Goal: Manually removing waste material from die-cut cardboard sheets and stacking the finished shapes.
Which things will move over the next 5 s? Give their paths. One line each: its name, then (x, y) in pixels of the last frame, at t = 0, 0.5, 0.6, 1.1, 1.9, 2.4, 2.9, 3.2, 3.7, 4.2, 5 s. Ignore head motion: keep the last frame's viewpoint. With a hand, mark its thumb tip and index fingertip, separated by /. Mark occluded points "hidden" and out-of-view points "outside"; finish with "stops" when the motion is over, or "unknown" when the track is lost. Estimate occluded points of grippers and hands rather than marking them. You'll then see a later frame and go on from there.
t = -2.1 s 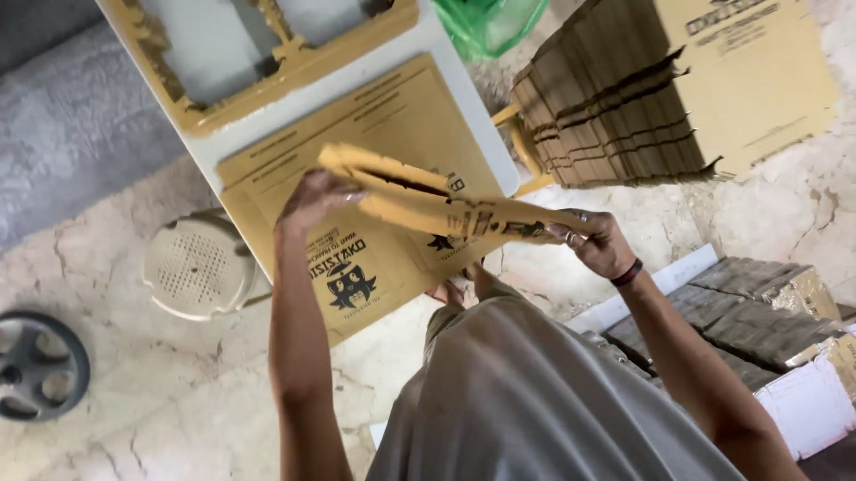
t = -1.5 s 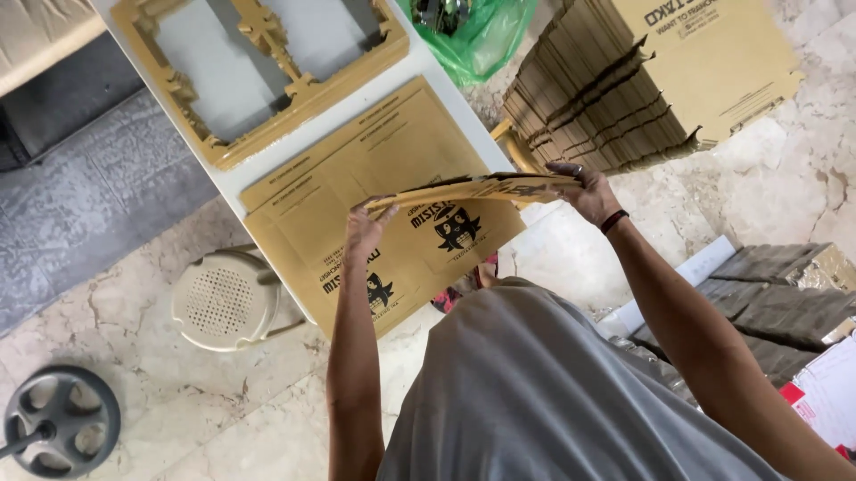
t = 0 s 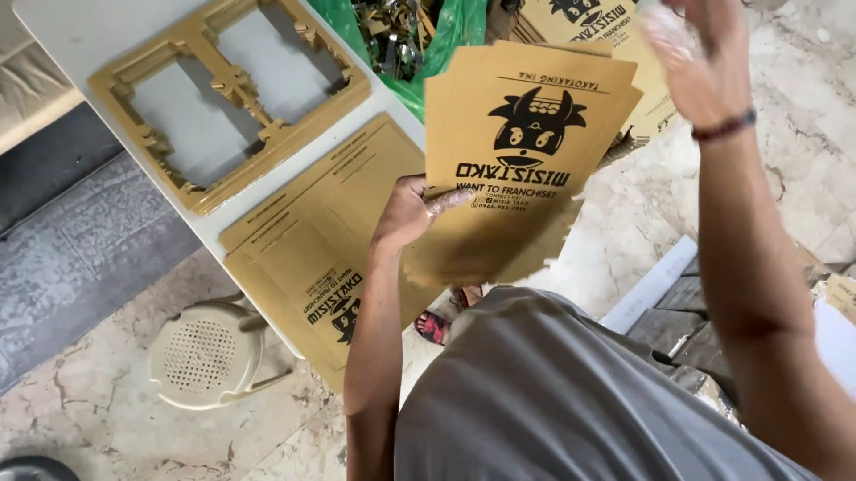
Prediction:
bundle of printed cardboard box blanks: (515, 174) (489, 93) (483, 70) (552, 9) (635, 14) (610, 53) (604, 53) (601, 51) (613, 83) stops
left hand: (468, 198)/(470, 186) (449, 142)/(430, 126) (454, 115)/(432, 104) (511, 53)/(497, 44) outside outside (528, 6)/outside (514, 3)/outside (505, 85)/(493, 29) (415, 314)/(381, 290) (429, 391)/(398, 366)

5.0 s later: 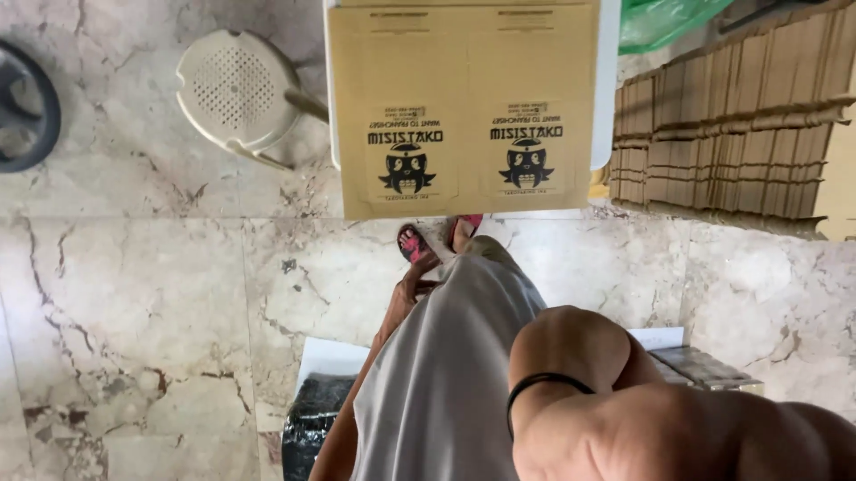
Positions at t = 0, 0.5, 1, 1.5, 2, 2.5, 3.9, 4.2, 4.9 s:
die-cut cardboard sheet with two logos: (463, 107) (463, 107) (457, 109) (457, 106) (459, 103) (464, 104) (463, 93) (471, 93) (477, 93)
left hand: (445, 286)/(432, 245) (464, 254)/(460, 232) (376, 199)/(354, 179) (380, 183)/(351, 159) (535, 193)/(568, 144) (538, 192)/(569, 143) (548, 124)/(581, 83) (553, 119)/(577, 85) (583, 103)/(570, 42)
right hand: (510, 361)/(446, 309) (757, 183)/(630, 211) (633, 136)/(643, 152) (575, 200)/(571, 207) (549, 197)/(540, 212) (556, 194)/(544, 208) (583, 116)/(568, 139) (596, 108)/(584, 133) (596, 86)/(580, 116)

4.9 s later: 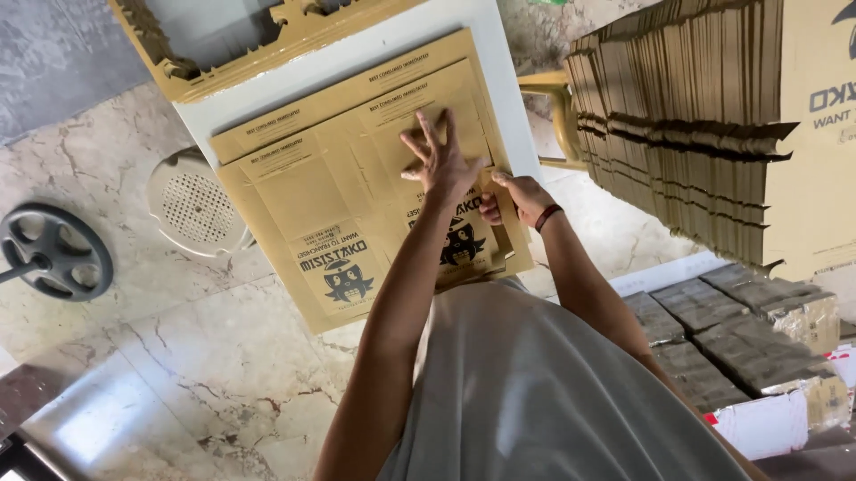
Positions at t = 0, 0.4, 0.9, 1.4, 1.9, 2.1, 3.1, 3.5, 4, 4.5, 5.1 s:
die-cut cardboard sheet with two logos: (372, 194) (367, 188) (365, 184) (366, 190) (366, 185) (369, 191) (371, 205) (386, 202) (354, 203) (375, 195) (360, 186)
left hand: (483, 160)/(444, 105) (474, 171)/(449, 112) (451, 172)/(460, 110) (470, 165)/(459, 114) (442, 174)/(429, 131) (368, 257)/(351, 218) (378, 283)/(369, 225) (358, 290)/(348, 231) (297, 267)/(270, 242) (293, 262)/(304, 277) (254, 261)/(286, 265)
right hand: (475, 169)/(481, 180) (500, 146)/(497, 177) (457, 141)/(473, 160) (470, 125)/(480, 144) (540, 248)/(537, 247) (435, 291)/(439, 284) (374, 303)/(375, 302) (329, 316)/(329, 332) (310, 320)/(320, 316) (303, 286)/(320, 299) (290, 271)/(310, 282)

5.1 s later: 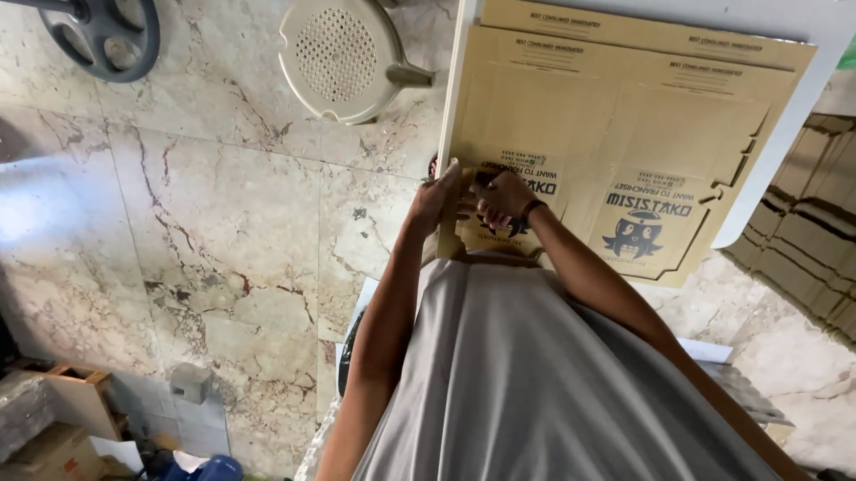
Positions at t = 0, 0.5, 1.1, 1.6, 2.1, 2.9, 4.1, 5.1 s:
die-cut cardboard sheet with two logos: (609, 150) (603, 153) (599, 151) (594, 154) (597, 164) (586, 159) (594, 150) (610, 144)
left hand: (462, 163)/(470, 183) (449, 146)/(461, 171) (463, 142)/(470, 165) (448, 130)/(462, 152) (488, 133)/(494, 135) (455, 221)/(481, 203) (568, 165)/(571, 97) (604, 176)/(573, 189)
right hand: (470, 191)/(480, 212) (462, 149)/(476, 183) (447, 131)/(474, 167) (459, 147)/(475, 183) (456, 131)/(466, 141) (603, 200)/(589, 231) (593, 184)/(572, 203) (598, 215)/(595, 201)

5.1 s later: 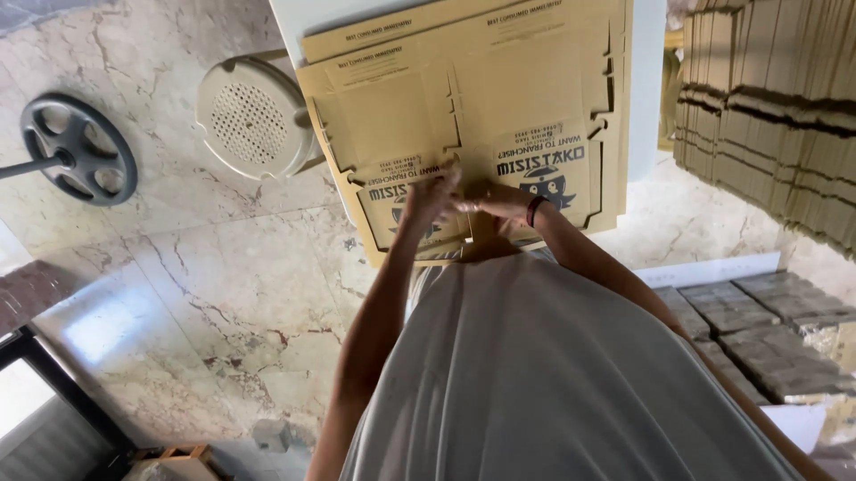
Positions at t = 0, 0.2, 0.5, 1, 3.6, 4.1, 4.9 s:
die-cut cardboard sheet with two logos: (465, 134) (470, 137) (474, 136) (473, 133) (462, 165) (451, 211) (446, 186)
left hand: (463, 168)/(454, 185) (478, 165)/(466, 178) (478, 155)/(471, 177) (473, 157)/(487, 173) (401, 93)/(389, 60) (359, 200)/(359, 160) (461, 270)/(462, 271)
right hand: (459, 210)/(470, 192) (484, 179)/(503, 199) (483, 159)/(504, 178) (490, 160)/(510, 181) (495, 240)/(489, 243) (497, 277)/(506, 266) (593, 170)/(616, 134)

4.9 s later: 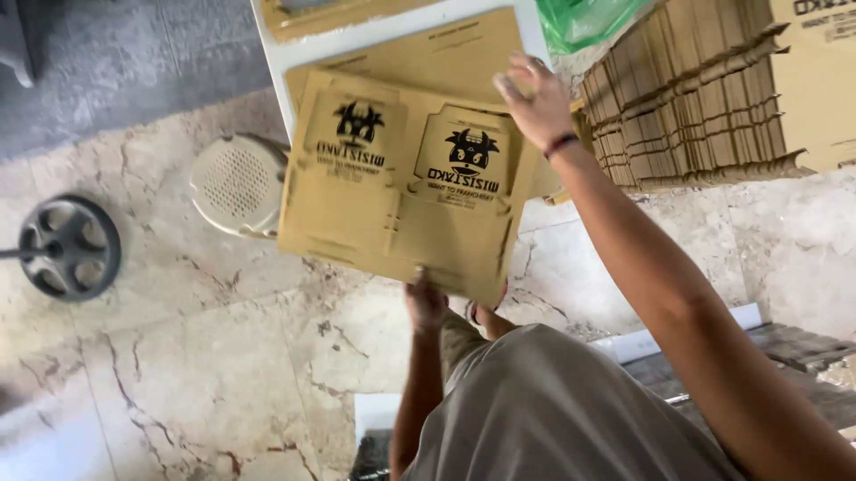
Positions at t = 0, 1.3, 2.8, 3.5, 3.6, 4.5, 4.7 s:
die-cut cardboard sheet with two logos: (401, 184) (415, 145) (425, 148) (432, 135) (433, 136) (440, 126) (441, 130)
left hand: (422, 268)/(423, 270) (341, 243)/(323, 225) (531, 207)/(523, 143) (546, 196)/(527, 138) (546, 198)/(526, 141) (509, 204)/(518, 152) (505, 204)/(508, 167)
right hand: (495, 88)/(509, 72) (545, 201)/(547, 201) (540, 212)/(540, 214) (561, 184)/(550, 210) (550, 191)/(544, 214) (549, 191)/(556, 210) (549, 206)/(555, 220)

